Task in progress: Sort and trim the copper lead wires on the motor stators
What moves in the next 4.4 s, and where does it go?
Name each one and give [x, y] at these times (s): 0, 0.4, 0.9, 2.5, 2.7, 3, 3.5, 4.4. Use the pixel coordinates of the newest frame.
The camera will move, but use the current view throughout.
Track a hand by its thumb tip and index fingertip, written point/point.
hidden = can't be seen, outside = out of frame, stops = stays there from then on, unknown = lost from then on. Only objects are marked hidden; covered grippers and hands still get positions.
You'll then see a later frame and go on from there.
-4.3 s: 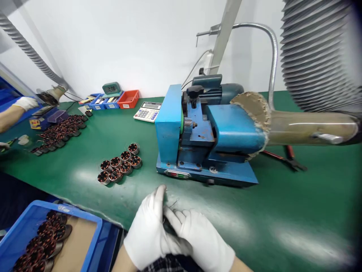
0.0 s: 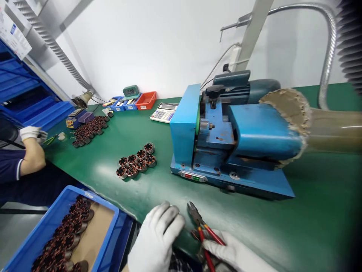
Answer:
red-handled cutting pliers: [204, 232] [212, 236] [203, 236] hidden [308, 227] stops
copper-wound motor stator: [171, 217] [179, 216] [180, 214] [180, 211] [179, 214] [180, 214] [175, 212] [175, 214]
left hand: [169, 237]/[184, 221] [175, 218]/[181, 218] [176, 213]/[181, 217] [181, 219]/[190, 220] [175, 237]/[186, 233] [172, 203]/[176, 198] [165, 182]/[167, 180] [170, 182]/[171, 181]
right hand: [196, 242]/[194, 243] [209, 247]/[204, 245] [196, 246]/[195, 249] unknown

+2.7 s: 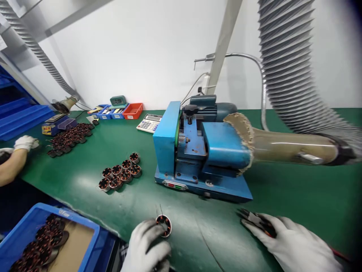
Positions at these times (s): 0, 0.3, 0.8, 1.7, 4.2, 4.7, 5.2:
copper-wound motor stator: [163, 225] [164, 226] [160, 224] [159, 225] [148, 141] [150, 142] hidden
copper-wound motor stator: [135, 158] [135, 158] [135, 158] [135, 158] hidden hidden [138, 174]
left hand: [159, 250]/[169, 245] [157, 214]/[161, 209] [150, 193]/[152, 190] [155, 193]/[156, 191] [131, 180]/[132, 172] [152, 147]/[148, 144] [139, 178]/[139, 174]
right hand: [254, 223]/[255, 218] [186, 239]/[178, 230] [160, 234]/[159, 225] [159, 237]/[157, 231] unknown

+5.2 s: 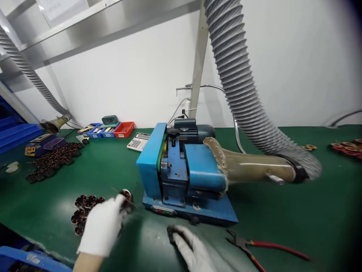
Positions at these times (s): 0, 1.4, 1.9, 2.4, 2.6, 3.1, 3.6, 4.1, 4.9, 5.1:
copper-wound motor stator: [126, 199] [126, 204] [139, 226] [157, 263] [159, 266] [161, 263] [159, 264] [156, 262] stops
small dark gray pad: hidden hidden hidden [160, 247] [161, 247] [196, 235] [170, 242] [175, 248] [181, 256] hidden
left hand: [126, 205]/[127, 201] [157, 256]/[157, 247] [137, 233]/[138, 225] [139, 234]/[143, 240] [135, 253]/[136, 234] outside/[155, 240] outside/[155, 236] outside/[154, 234] outside/[157, 241] outside/[156, 236]

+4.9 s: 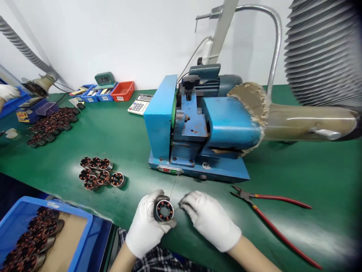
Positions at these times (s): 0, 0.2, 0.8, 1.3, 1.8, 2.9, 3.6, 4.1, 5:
copper-wound motor stator: [164, 211] [163, 211] [164, 213] [168, 211] [174, 213] [165, 211] [165, 225] [170, 216] [160, 212]
small dark gray pad: [184, 204] hidden hidden hidden [208, 214] hidden hidden hidden [185, 222]
left hand: [169, 220]/[161, 194] [169, 219]/[161, 190] [172, 231]/[141, 189] [167, 216]/[173, 192] [171, 216]/[178, 216] [169, 221]/[167, 201] [174, 236]/[170, 209] [174, 222]/[171, 196] [161, 219]/[165, 203]
right hand: [186, 203]/[184, 207] [179, 204]/[169, 200] [216, 206]/[203, 195] [179, 212]/[171, 210] [195, 196]/[196, 205] [183, 212]/[171, 205] [179, 213]/[182, 221] [186, 208]/[182, 209] [170, 206]/[170, 215]

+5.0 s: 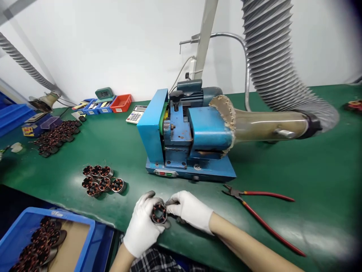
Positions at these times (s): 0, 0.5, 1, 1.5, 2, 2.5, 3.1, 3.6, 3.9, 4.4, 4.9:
copper-wound motor stator: [159, 213] [151, 209] [151, 208] [145, 208] [155, 218] [150, 213] [156, 213] [157, 213] [157, 212] [158, 214] [159, 214]
small dark gray pad: [181, 220] hidden hidden hidden hidden hidden [166, 212] [171, 206] [169, 204] [178, 210] [178, 203]
left hand: [160, 220]/[163, 204] [157, 218]/[155, 199] [154, 216]/[153, 195] [151, 219]/[154, 213] [149, 222]/[157, 204] [156, 221]/[151, 202] [159, 227]/[151, 191] [161, 223]/[156, 199] [161, 225]/[155, 195] [164, 226]/[157, 208] [165, 225]/[158, 207]
right hand: [167, 206]/[168, 215] [192, 190]/[188, 191] [165, 205]/[156, 197] [161, 205]/[164, 216] [164, 211]/[166, 222] [184, 193]/[181, 195] [158, 222]/[154, 209] [160, 192]/[159, 189] [157, 205]/[155, 205] [165, 204]/[166, 204] [171, 188]/[172, 195]

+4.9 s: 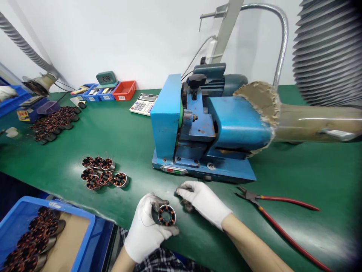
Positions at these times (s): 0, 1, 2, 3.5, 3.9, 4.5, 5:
copper-wound motor stator: [165, 215] [167, 229] [169, 222] [158, 212] [157, 215] stops
small dark gray pad: [187, 204] hidden hidden [179, 203] [180, 195] hidden hidden
left hand: [171, 227]/[164, 206] [170, 243]/[170, 209] [169, 229]/[167, 205] [161, 222]/[156, 196] [160, 227]/[158, 203] [163, 226]/[160, 203] [160, 224]/[161, 204]
right hand: [180, 188]/[180, 194] [182, 228]/[182, 238] [183, 210]/[181, 216] [170, 222]/[166, 199] [179, 194]/[178, 193] [181, 218]/[177, 223] [170, 221]/[162, 211]

